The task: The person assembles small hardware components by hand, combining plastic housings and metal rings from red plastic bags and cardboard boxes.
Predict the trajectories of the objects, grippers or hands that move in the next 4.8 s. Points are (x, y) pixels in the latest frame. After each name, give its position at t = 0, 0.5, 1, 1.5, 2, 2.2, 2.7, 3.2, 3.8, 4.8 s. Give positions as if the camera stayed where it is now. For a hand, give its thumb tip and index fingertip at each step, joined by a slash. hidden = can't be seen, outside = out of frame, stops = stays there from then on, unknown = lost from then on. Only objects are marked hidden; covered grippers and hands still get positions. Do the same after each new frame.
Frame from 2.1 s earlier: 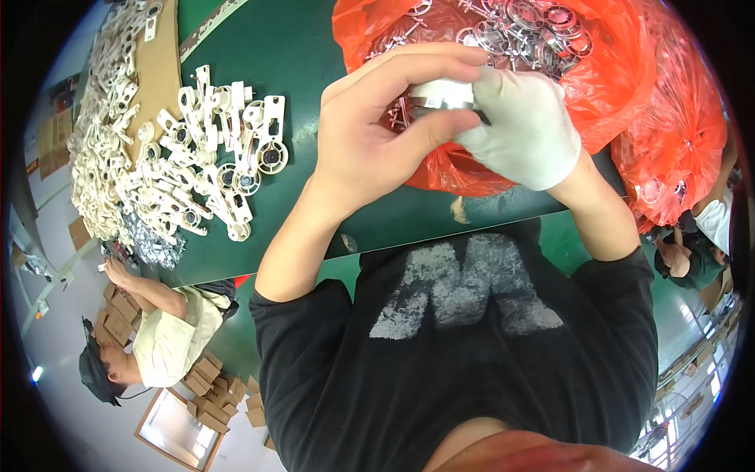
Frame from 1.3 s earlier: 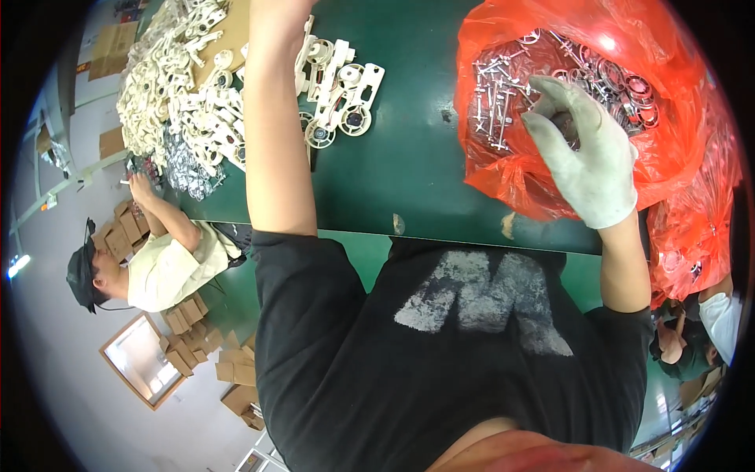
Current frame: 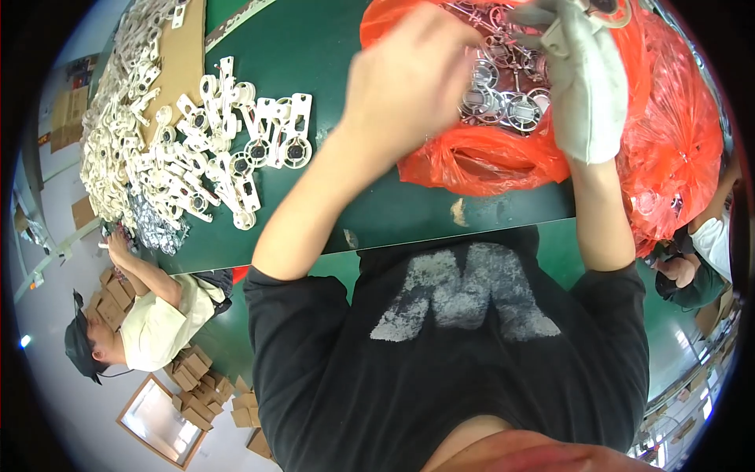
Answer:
white plastic fan housing: (597, 14) (524, 19) (477, 113) (470, 123) (472, 122) (485, 128) (463, 113) hidden hidden hidden
chrome ring cover: hidden hidden (444, 107) (446, 119) (449, 119) (466, 134) (450, 124) hidden hidden hidden
white plastic fan housing: (296, 133) (296, 133) (296, 133) (296, 133) (296, 133) (296, 133) (296, 133) (296, 133) (310, 139) (520, 20)
left hand: (466, 60)/(474, 41) (438, 11)/outside (453, 105)/(458, 77) (464, 148)/(449, 73) (452, 154)/(462, 80) (460, 154)/(476, 80) (465, 136)/(477, 89) (237, 0)/outside (307, 159)/(290, 146) (455, 35)/(451, 25)
right hand: (562, 7)/(536, 1) (501, 36)/(497, 34) (470, 143)/(468, 132) (462, 163)/(441, 135) (467, 153)/(474, 151) (476, 154)/(464, 144) (441, 139)/(444, 116) (448, 114)/(442, 70) (427, 124)/(413, 96) (507, 25)/(522, 17)

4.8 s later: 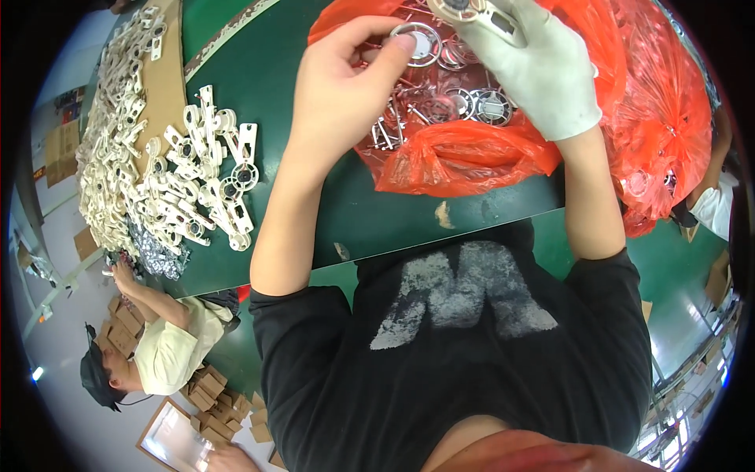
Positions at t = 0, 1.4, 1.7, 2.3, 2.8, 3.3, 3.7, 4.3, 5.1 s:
white plastic fan housing: (478, 13) (459, 108) (453, 91) (427, 94) hidden hidden hidden hidden hidden
chrome ring cover: (415, 45) (429, 103) (427, 103) (416, 107) hidden hidden hidden hidden hidden
white plastic fan housing: hidden hidden hidden hidden (319, 155) (450, 69) (529, 18) (460, 44) (452, 46)
chrome ring cover: hidden hidden hidden hidden hidden hidden (437, 100) (412, 108) (404, 93)
left hand: (412, 41)/(410, 30) (413, 114)/(425, 58) (408, 114)/(431, 63) (424, 111)/(439, 76) (271, 77)/(256, 74) (401, 72)/(392, 34) (437, 103)/(440, 79) (413, 109)/(411, 99) (421, 102)/(396, 87)
right hand: (465, 21)/(481, 10) (431, 130)/(433, 111) (408, 113)/(412, 109) (411, 127)/(420, 102) (429, 105)/(422, 79) (418, 107)/(423, 62) (489, 25)/(486, 19) (445, 67)/(445, 48) (441, 70)/(436, 45)

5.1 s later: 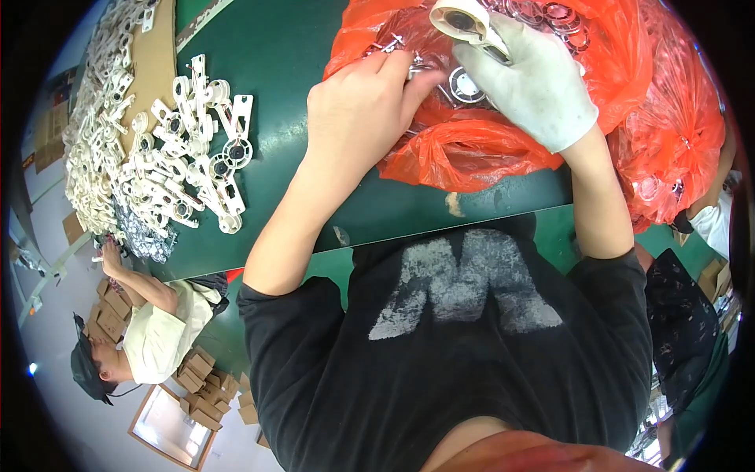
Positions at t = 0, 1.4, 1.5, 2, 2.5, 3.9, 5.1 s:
white plastic fan housing: (472, 26) (475, 95) (479, 91) (472, 120) (474, 115) hidden hidden
chrome ring cover: (418, 70) (439, 105) (436, 104) (442, 118) (445, 107) hidden hidden
white plastic fan housing: (238, 136) (238, 136) (238, 136) (238, 136) (238, 136) (238, 136) (547, 15)
left hand: (436, 80)/(409, 62) (461, 123)/(458, 54) (459, 122)/(455, 54) (446, 86)/(444, 62) (454, 143)/(439, 68) outside (473, 100)/(470, 78)
right hand: (462, 49)/(457, 22) (465, 122)/(468, 125) (467, 122)/(472, 125) (460, 156)/(475, 151) (471, 149)/(485, 144) (440, 96)/(432, 68) (491, 14)/(495, 7)

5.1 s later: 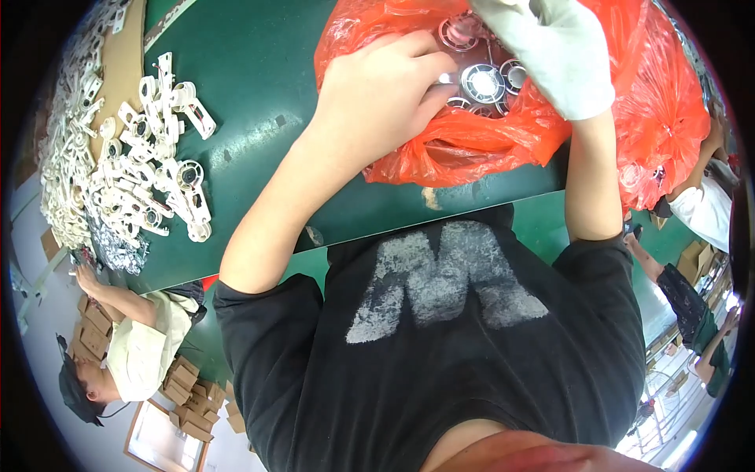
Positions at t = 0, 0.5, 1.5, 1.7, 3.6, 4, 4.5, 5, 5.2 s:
white plastic fan housing: (528, 6) (425, 72) (424, 90) (420, 98) hidden hidden hidden hidden hidden
chrome ring cover: (446, 78) (381, 65) (407, 100) (404, 110) hidden hidden hidden hidden hidden
white plastic fan housing: hidden hidden hidden hidden (536, 14) (564, 30) (406, 80) (408, 92) (414, 92)
chrome ring cover: hidden hidden hidden hidden hidden hidden (364, 65) (381, 88) (387, 89)
left hand: (450, 91)/(446, 68) (376, 56)/(372, 34) (406, 127)/(417, 30) (430, 135)/(434, 56) outside (458, 85)/(463, 55) (352, 49)/(367, 27) (381, 120)/(389, 49) (386, 124)/(405, 50)
right hand: (472, 2)/outside (399, 79)/(423, 63) (395, 121)/(390, 92) (394, 123)/(399, 93) (534, 7)/outside (583, 0)/outside (394, 94)/(408, 58) (396, 106)/(403, 67) (400, 107)/(405, 69)

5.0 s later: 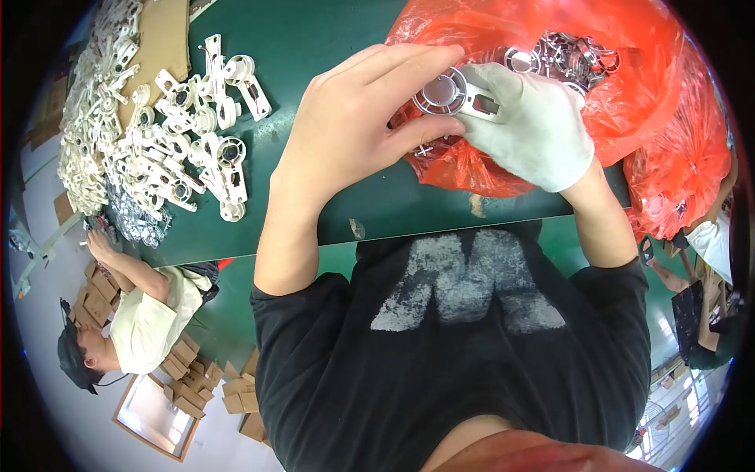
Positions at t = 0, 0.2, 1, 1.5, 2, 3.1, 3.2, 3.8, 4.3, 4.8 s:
white plastic fan housing: (466, 99) (472, 100) (482, 105) (484, 97) (478, 96) hidden hidden hidden hidden hidden
chrome ring cover: (440, 91) (446, 93) (456, 89) (453, 82) (467, 113) hidden hidden hidden hidden hidden
white plastic fan housing: (247, 85) (247, 85) (247, 85) (247, 85) (247, 85) (247, 85) (246, 84) (614, 58) (547, 77) (442, 94)
chrome ring cover: hidden hidden hidden hidden hidden hidden hidden hidden (496, 66) (413, 82)
left hand: (437, 122)/(456, 56) (441, 127)/(471, 60) (451, 116)/(464, 45) (445, 109)/(455, 42) (476, 124)/(497, 63) (252, 72)/(224, 68) (245, 72)/(220, 62) (511, 80)/(544, 59) (496, 89)/(510, 30) (426, 104)/(410, 42)
right hand: (452, 110)/(461, 74) (456, 113)/(463, 76) (459, 114)/(465, 81) (464, 106)/(471, 72) (450, 123)/(453, 101) (465, 114)/(454, 82) (455, 122)/(448, 85) (599, 80)/(603, 51) (544, 89)/(543, 56) (449, 106)/(446, 63)

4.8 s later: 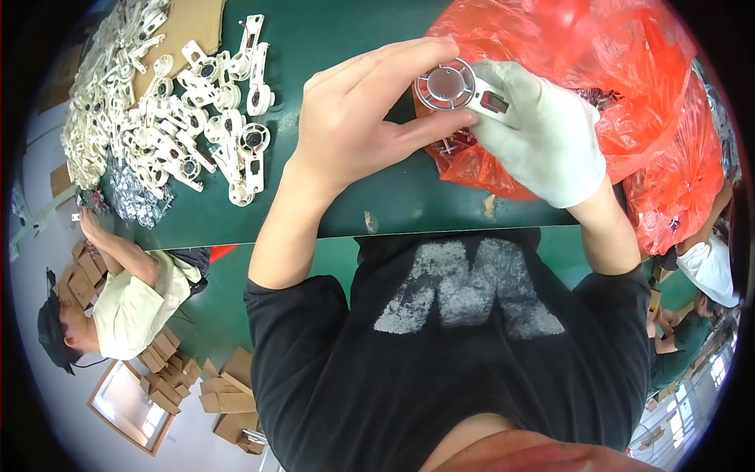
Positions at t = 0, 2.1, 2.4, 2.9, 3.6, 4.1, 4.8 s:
white plastic fan housing: (257, 84) (583, 109) (653, 139) (547, 101) (492, 100) (497, 105) hidden
chrome ring cover: hidden (543, 108) (549, 116) (524, 77) (470, 86) (480, 100) hidden
white plastic fan housing: (247, 50) (247, 50) (247, 50) (247, 50) (247, 50) (247, 50) (265, 43)
left hand: (453, 106)/(452, 46) (522, 118)/(557, 85) (541, 125)/(553, 98) (517, 60)/(517, 52) (463, 116)/(486, 58) (483, 128)/(511, 67) outside
right hand: (474, 110)/(475, 70) (582, 131)/(582, 114) (630, 139)/(629, 130) (547, 108)/(553, 92) (487, 107)/(493, 86) (476, 121)/(465, 103) (471, 117)/(473, 78)

